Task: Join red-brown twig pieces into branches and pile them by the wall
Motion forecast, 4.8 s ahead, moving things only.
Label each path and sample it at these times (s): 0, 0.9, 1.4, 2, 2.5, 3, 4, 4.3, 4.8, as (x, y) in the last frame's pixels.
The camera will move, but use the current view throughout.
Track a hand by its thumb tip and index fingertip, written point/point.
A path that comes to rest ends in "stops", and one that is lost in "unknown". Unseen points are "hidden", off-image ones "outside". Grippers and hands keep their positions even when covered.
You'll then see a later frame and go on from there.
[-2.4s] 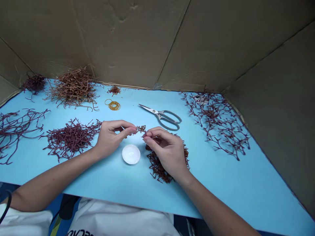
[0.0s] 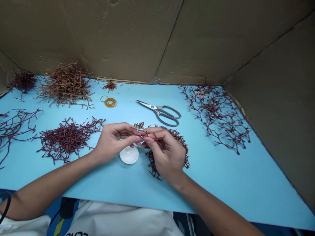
red-brown twig branch assembly: (142, 136) (142, 134) (141, 135) (143, 133) (142, 132) (151, 125) (142, 137) (140, 137) (139, 140)
left hand: (143, 137)/(140, 135) (144, 139)/(141, 132) (143, 139)/(140, 135) (145, 138)/(142, 135) (143, 136)/(140, 129) (129, 122)/(131, 121) (138, 128)/(136, 129) (141, 134)/(139, 134) (138, 138)/(140, 137)
right hand: (146, 136)/(146, 139) (145, 134)/(145, 138) (144, 137)/(143, 144) (145, 132)/(145, 138) (143, 132)/(143, 134) (153, 125)/(155, 131) (142, 138)/(143, 143) (141, 140)/(142, 145) (140, 142)/(142, 148)

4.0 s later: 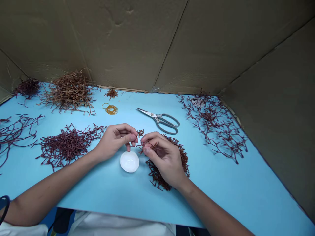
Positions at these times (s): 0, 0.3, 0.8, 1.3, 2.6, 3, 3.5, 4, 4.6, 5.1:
red-brown twig branch assembly: (143, 146) (141, 145) (140, 148) (141, 145) (141, 146) (159, 132) (156, 134) (155, 132) (147, 140) (144, 143)
small red-brown twig piece: hidden hidden hidden hidden hidden (137, 133) (133, 136) (132, 128) (140, 136) (142, 143)
left hand: (139, 136)/(138, 137) (142, 142)/(140, 142) (140, 146)/(141, 145) (135, 136)/(140, 130) (134, 148)/(141, 148) (134, 134)/(137, 131) (132, 135)/(132, 137) (134, 131)/(132, 134) (140, 137)/(139, 133) (144, 143)/(142, 141)
right hand: (143, 146)/(144, 151) (142, 148)/(143, 153) (141, 150)/(143, 156) (142, 147)/(143, 150) (144, 146)/(141, 146) (162, 132)/(159, 134) (159, 135)/(156, 136) (156, 134)/(155, 138) (150, 140)/(151, 144) (145, 143)/(146, 146)

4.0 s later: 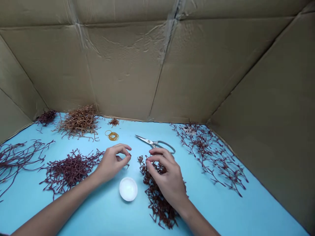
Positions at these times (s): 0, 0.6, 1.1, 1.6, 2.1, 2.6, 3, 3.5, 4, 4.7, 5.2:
red-brown twig branch assembly: (147, 158) (141, 165) (138, 168) (137, 169) (138, 170) (138, 169) (138, 168) (140, 168) stops
small red-brown twig piece: (129, 155) (135, 161) (136, 168) (136, 169) (137, 170) (138, 169) (138, 168) hidden hidden hidden hidden
left hand: (130, 158)/(129, 161) (135, 162)/(134, 159) (137, 168)/(136, 166) (136, 170)/(137, 168) (138, 172)/(138, 169) (137, 170)/(136, 168) (137, 170)/(137, 169) (129, 167)/(133, 165) (137, 170)/(137, 169) (136, 170)/(138, 168) (134, 168)/(137, 161)
right hand: (148, 160)/(147, 164) (143, 166)/(144, 169) (139, 169)/(140, 171) stops

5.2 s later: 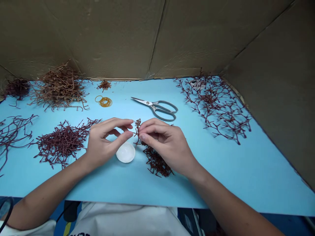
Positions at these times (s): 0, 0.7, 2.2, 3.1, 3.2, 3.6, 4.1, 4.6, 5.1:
red-brown twig branch assembly: (138, 134) (138, 135) (152, 129) (212, 106) (226, 107) hidden hidden hidden hidden
thin forked red-brown twig: hidden hidden hidden hidden hidden hidden (100, 121) (101, 125) (121, 136)
left hand: (132, 133)/(135, 125) (135, 136)/(135, 133) (146, 132)/(146, 123) (219, 112)/(220, 109) (193, 113)/(198, 107) (102, 116)/(109, 115) (92, 125)/(94, 118) (93, 128)/(97, 127) (108, 142)/(110, 132)
right hand: (139, 133)/(138, 138) (139, 133)/(138, 137) (155, 125)/(155, 128) (217, 103)/(219, 103) (214, 104)/(217, 104) (144, 114)/(138, 113) (104, 121)/(101, 118) (108, 122)/(112, 121) (141, 138)/(136, 138)

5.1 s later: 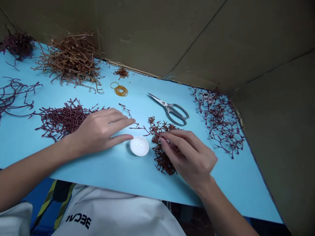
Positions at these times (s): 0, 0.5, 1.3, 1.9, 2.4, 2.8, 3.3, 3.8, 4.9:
thin forked red-brown twig: (142, 130) (146, 142) (140, 138) (136, 138) (141, 138) (140, 137) (137, 138) (136, 135) (137, 134)
left hand: (130, 133)/(133, 123) (132, 135)/(135, 134) (128, 127)/(133, 130) (129, 127)/(132, 130) (129, 129)/(133, 130) (129, 128)/(131, 130) (128, 127)/(130, 129) (126, 125)/(129, 127) (126, 124)/(129, 126)
right hand: (162, 136)/(160, 135) (159, 146)/(156, 144) (154, 148)/(148, 145) (151, 150)/(142, 148) (152, 146)/(152, 145) (152, 147)/(150, 145) (151, 153)/(143, 149) (148, 146)/(141, 145) (150, 140)/(148, 140)

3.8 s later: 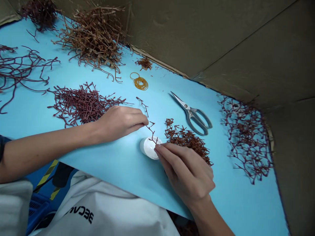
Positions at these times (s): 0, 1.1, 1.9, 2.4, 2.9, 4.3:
thin forked red-brown twig: (153, 136) (154, 136) (148, 133) (149, 134) (147, 134) (154, 143)
left hand: (142, 123)/(145, 126) (144, 122)/(145, 125) (140, 119)/(139, 123) (140, 119)/(139, 123) (139, 119)/(139, 124) (147, 128)/(148, 133)
right hand: (164, 151)/(158, 149) (167, 145)/(167, 145) (159, 142)/(158, 142) (159, 142)/(159, 143) (157, 142)/(158, 143) (165, 149)/(167, 152)

